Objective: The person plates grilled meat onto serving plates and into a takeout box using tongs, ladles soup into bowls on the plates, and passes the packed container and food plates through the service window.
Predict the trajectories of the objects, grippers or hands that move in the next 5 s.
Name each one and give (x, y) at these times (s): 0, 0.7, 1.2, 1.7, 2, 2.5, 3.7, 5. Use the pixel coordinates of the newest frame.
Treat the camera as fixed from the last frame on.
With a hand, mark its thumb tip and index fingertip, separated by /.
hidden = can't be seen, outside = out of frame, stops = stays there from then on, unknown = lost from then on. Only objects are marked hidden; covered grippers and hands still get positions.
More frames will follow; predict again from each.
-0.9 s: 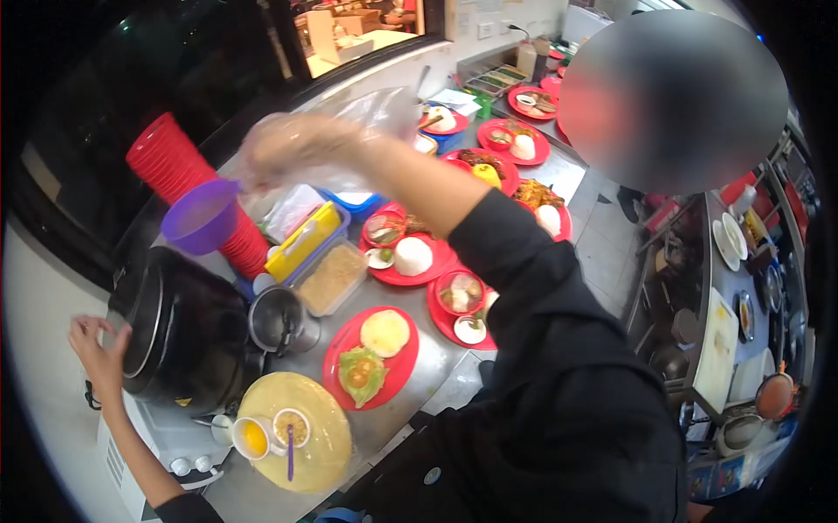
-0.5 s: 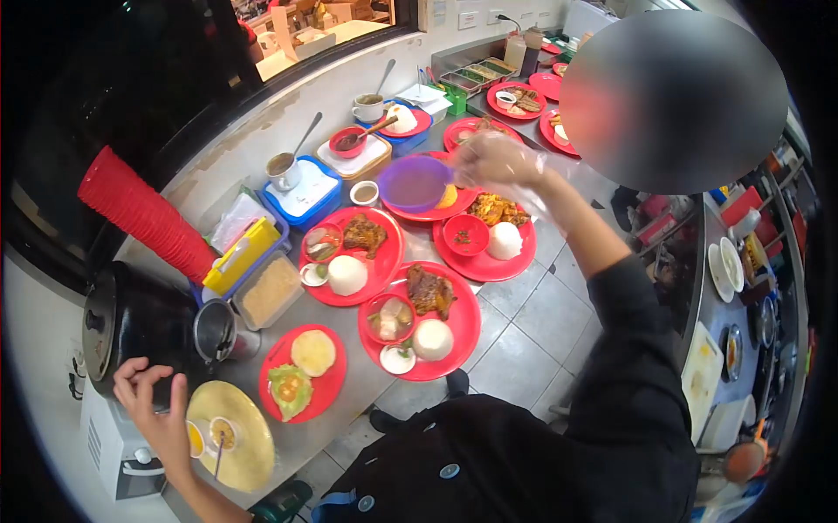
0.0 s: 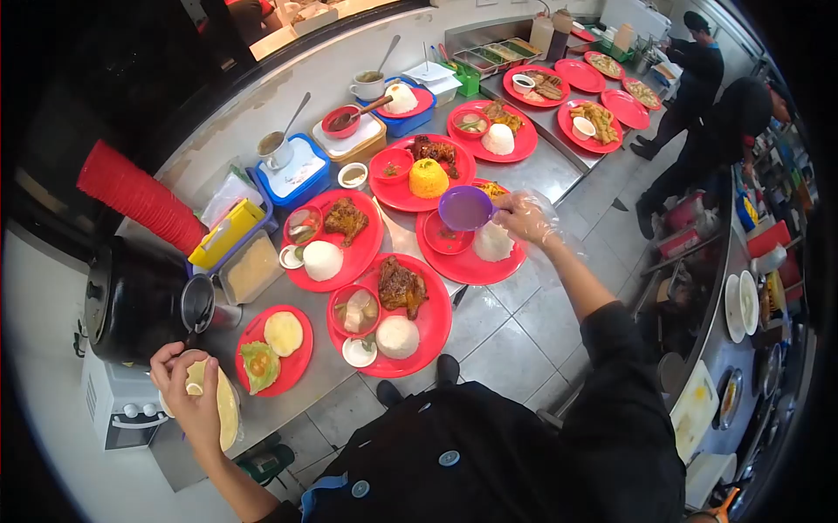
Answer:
purple plastic scoop: (466, 208) (469, 201) (458, 210) (187, 283) (197, 302) stops
red plate with grilled chicken, white rice and soup bowl: (471, 238) (471, 238) (471, 238) (471, 238) (471, 238) (473, 235) (523, 204) (338, 6)
left hand: (212, 360)/(202, 357) (198, 373)/(191, 372) (185, 387)/(178, 385) (170, 408)/(164, 407) (209, 389)/(202, 384) (403, 206)/(398, 206) (418, 207)/(404, 202) (283, 6)/(279, 19)
right hand: (498, 215)/(491, 206) (500, 210)/(500, 201) (489, 230)/(482, 216) (197, 302)/(195, 295) (251, 287)/(245, 273) (527, 249)/(522, 237) (580, 198)/(573, 184) (373, 4)/(373, 4)

